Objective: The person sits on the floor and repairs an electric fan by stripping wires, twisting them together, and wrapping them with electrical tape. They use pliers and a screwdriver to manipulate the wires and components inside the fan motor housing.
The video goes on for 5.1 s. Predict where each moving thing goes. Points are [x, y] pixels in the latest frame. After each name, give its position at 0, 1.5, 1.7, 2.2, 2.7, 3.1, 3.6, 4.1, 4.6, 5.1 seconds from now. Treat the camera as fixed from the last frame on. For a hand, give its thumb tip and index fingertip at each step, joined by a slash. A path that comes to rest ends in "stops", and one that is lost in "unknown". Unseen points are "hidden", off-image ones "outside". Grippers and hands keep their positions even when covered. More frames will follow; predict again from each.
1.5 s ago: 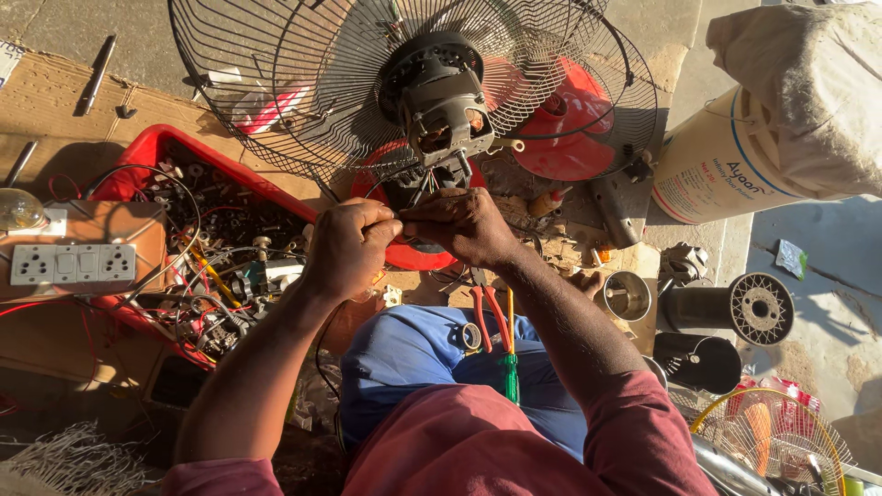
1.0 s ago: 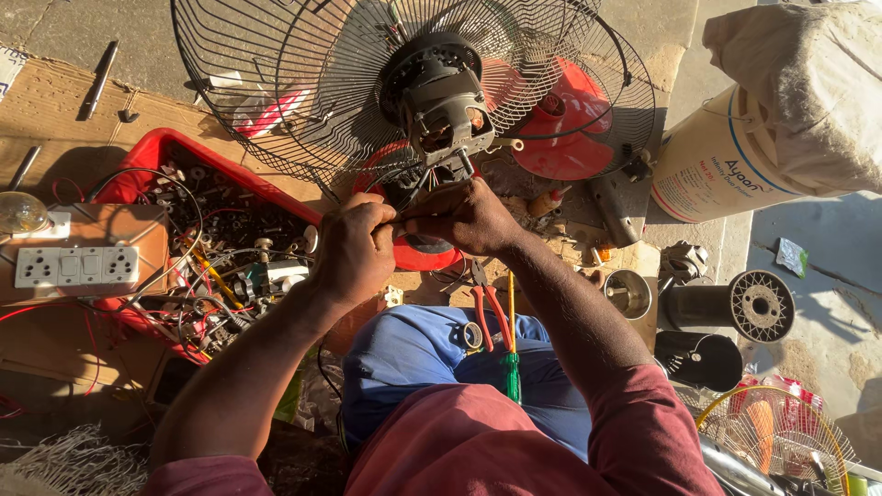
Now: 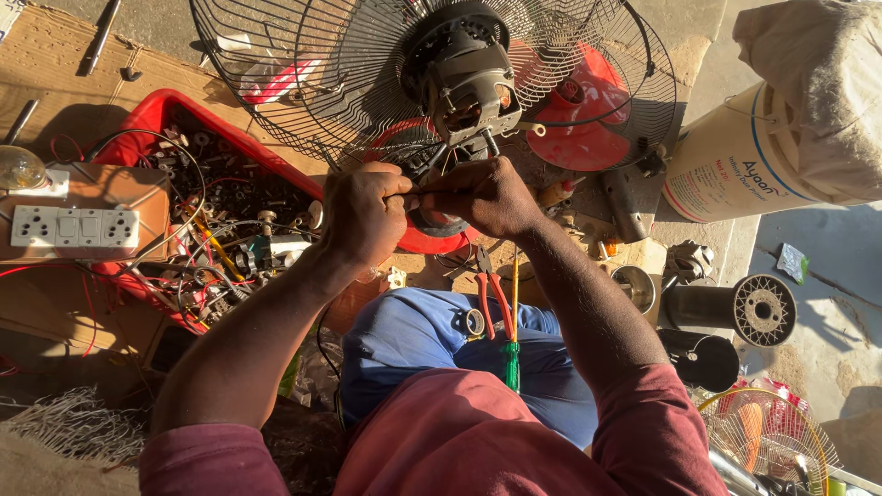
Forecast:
left hand: [389, 193]/[404, 184] [377, 213]/[380, 212] [392, 215]/[398, 212] [392, 215]/[381, 218] [407, 217]/[401, 216] [408, 222]/[414, 210] [363, 189]/[361, 181] [365, 207]/[362, 192] [388, 202]/[392, 197] [409, 217]/[423, 203]
right hand: [434, 205]/[422, 189] [432, 211]/[428, 204] [430, 211]/[422, 201] [421, 219]/[416, 211] [435, 215]/[438, 209] [443, 218]/[440, 213] [472, 265]/[474, 255] [396, 225]/[385, 188] [347, 216]/[348, 184] [418, 152]/[416, 145]

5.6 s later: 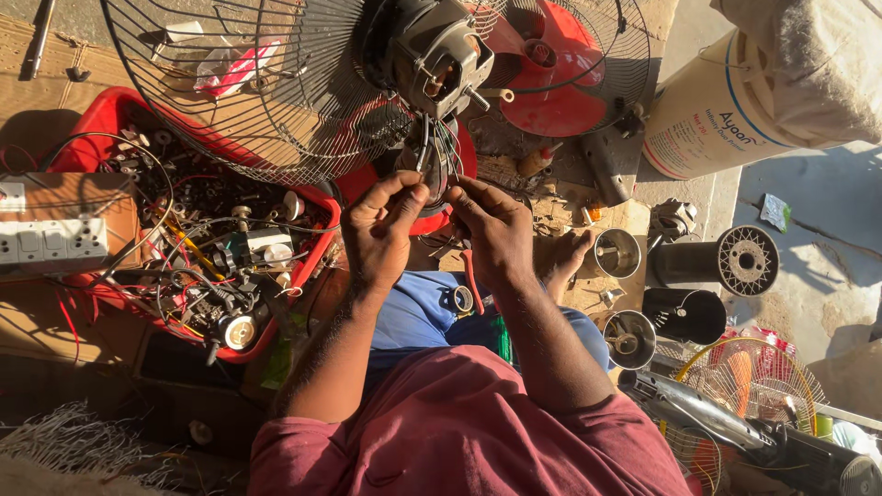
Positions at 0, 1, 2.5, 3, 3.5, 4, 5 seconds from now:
bunch of thin fan motor wires: [433, 158] [449, 153] stops
left hand: [419, 191]/[417, 178] [458, 204]/[463, 196] stops
right hand: [455, 191]/[450, 178] [481, 206]/[483, 194] [479, 199]/[471, 190] [472, 216]/[480, 201] [484, 220]/[491, 198] [485, 201]/[474, 203] [476, 208]/[481, 200]

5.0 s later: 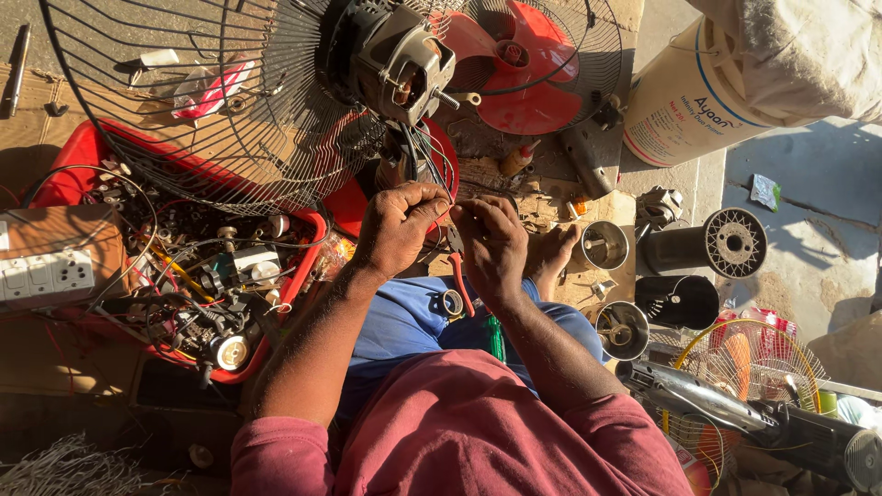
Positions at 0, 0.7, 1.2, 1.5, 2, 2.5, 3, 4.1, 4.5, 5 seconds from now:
black electrical tape roll: [449, 303] [449, 303] [449, 303] [449, 303] [449, 303] [449, 303] [449, 303] [463, 308] [459, 204] [410, 194]
bunch of thin fan motor wires: [426, 160] [425, 163] [426, 162] [427, 162] [427, 163] [426, 168] [424, 176] [434, 194] [414, 173] [420, 156]
left hand: [441, 203]/[449, 201] [441, 204]/[446, 202] [441, 203]/[447, 202] [442, 203]/[449, 206] [442, 203]/[451, 204] [419, 230]/[430, 205] [417, 232]/[430, 210] [419, 231]/[427, 223] [390, 223]/[391, 212] [389, 220]/[392, 203]
right hand: [460, 210]/[464, 202] [459, 202]/[446, 206] [466, 214]/[458, 192] [456, 226]/[467, 213] [459, 214]/[459, 210] [462, 196]/[459, 211] [449, 215]/[460, 186] [456, 320]/[455, 304] [488, 239]/[474, 226] [427, 201]/[417, 192]

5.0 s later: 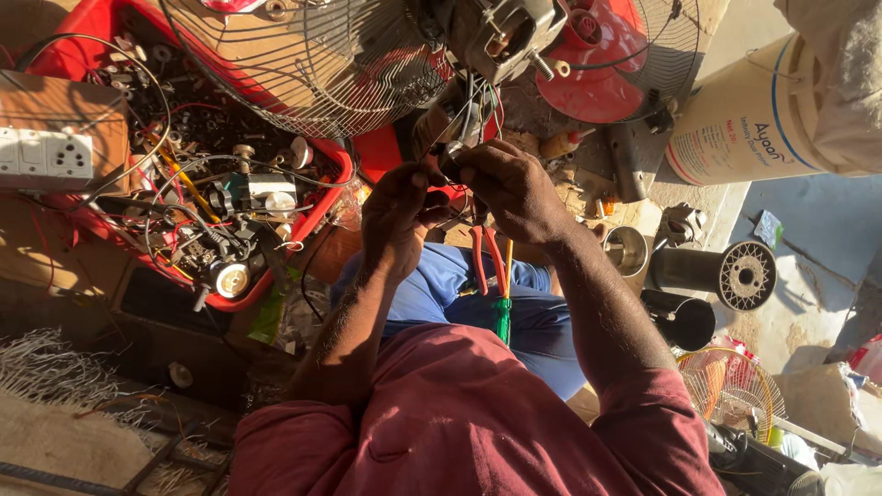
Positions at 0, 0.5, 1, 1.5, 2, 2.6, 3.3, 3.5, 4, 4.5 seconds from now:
black electrical tape roll: [452, 161] [444, 170] [446, 176] [388, 153] [330, 130] [353, 149] [337, 141] [341, 141] [336, 141] [443, 190]
bunch of thin fan motor wires: [469, 121] [468, 118] [470, 122] [427, 122] [363, 86] [360, 97] [379, 109] [386, 99] [408, 115] [444, 134]
left hand: [419, 181]/[424, 165] [423, 177]/[426, 145] [421, 180]/[425, 164] [366, 189]/[371, 171] [306, 139]/[324, 139] [318, 147]/[320, 132] [335, 175]/[340, 172] [325, 146]/[343, 153] [368, 167]/[372, 180] [420, 180]/[420, 176]
right hand: [467, 171]/[457, 160] [464, 175]/[452, 168] [468, 183]/[457, 180] [364, 212]/[351, 134] [352, 154]/[362, 112] [352, 185]/[346, 165] [358, 150]/[373, 83] [371, 136]/[388, 102] [420, 193]/[403, 170] [453, 221]/[443, 185]

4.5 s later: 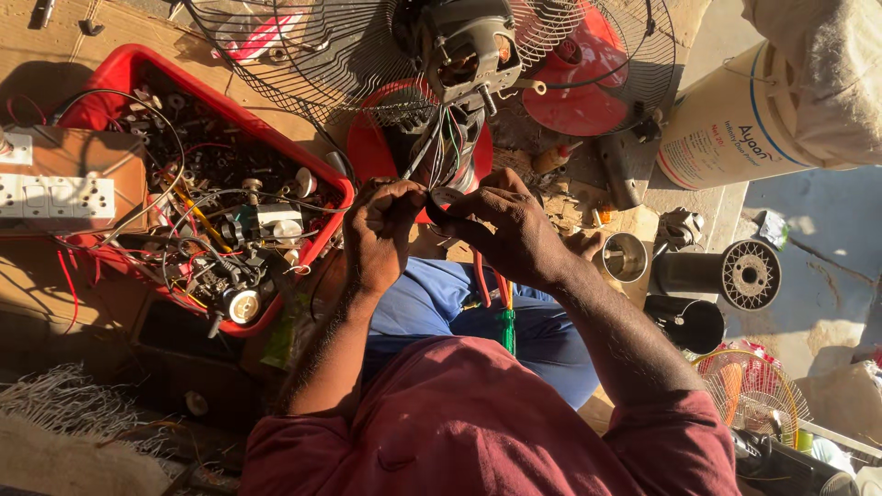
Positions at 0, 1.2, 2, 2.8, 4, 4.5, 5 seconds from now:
black electrical tape roll: [441, 204] [436, 189] [421, 175] [436, 183] [434, 187] [442, 163] [428, 177]
bunch of thin fan motor wires: [438, 152] [434, 145] [438, 135] [439, 138] [434, 139] [436, 130] [438, 132]
left hand: [419, 197]/[419, 192] [409, 186]/[410, 178] [405, 196]/[412, 188] [403, 187]/[406, 167] [405, 179]/[406, 181] [430, 200]/[425, 187] [401, 176]/[405, 182]
right hand: [453, 233]/[441, 199] [444, 219]/[437, 185] [459, 168]/[452, 115] [435, 209]/[429, 172] [433, 206]/[431, 179] [470, 163]/[478, 112] [434, 197]/[440, 145]

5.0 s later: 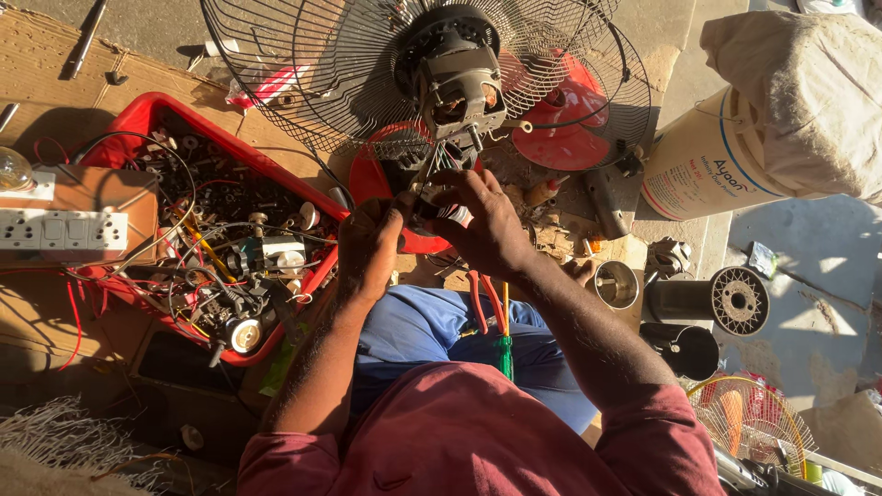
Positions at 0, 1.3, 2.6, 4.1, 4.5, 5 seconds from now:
black electrical tape roll: [425, 207] [431, 195] [410, 174] hidden hidden hidden
bunch of thin fan motor wires: [434, 165] [439, 159] [435, 154] [404, 170] [395, 169] [389, 162]
left hand: [399, 207]/[403, 212] [407, 215]/[413, 206] [395, 203]/[398, 209] [365, 203]/[375, 187] [352, 213]/[372, 192] [339, 196]/[355, 175]
right hand: [430, 226]/[436, 177] [454, 192]/[457, 163] [446, 178]/[423, 166] [389, 212]/[381, 201] [370, 212]/[371, 202] [364, 206]/[364, 196]

